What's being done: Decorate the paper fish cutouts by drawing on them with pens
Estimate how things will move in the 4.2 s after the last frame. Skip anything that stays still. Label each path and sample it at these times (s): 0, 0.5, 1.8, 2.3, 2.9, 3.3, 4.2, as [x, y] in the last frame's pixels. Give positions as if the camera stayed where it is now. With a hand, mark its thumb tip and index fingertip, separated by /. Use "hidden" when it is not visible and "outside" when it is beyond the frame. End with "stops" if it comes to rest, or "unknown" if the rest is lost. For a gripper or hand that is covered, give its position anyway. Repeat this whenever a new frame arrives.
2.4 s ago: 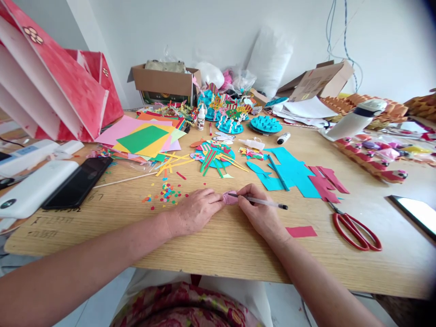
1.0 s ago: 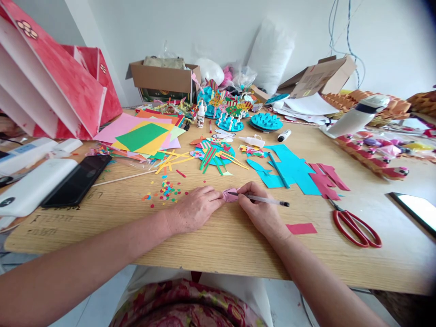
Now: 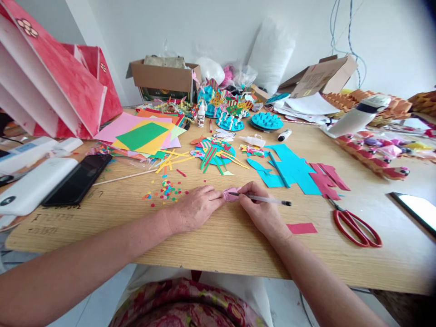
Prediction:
clear pen with black tip and end: [260, 198] [260, 199] [261, 199] [261, 199] [261, 199] [262, 200] [268, 203]
right hand: [239, 195]/[241, 198] [241, 196]/[242, 198] [241, 196]/[244, 199] [242, 197]/[244, 200] [242, 197]/[244, 199] [244, 198]/[244, 200] [247, 199]/[248, 200]

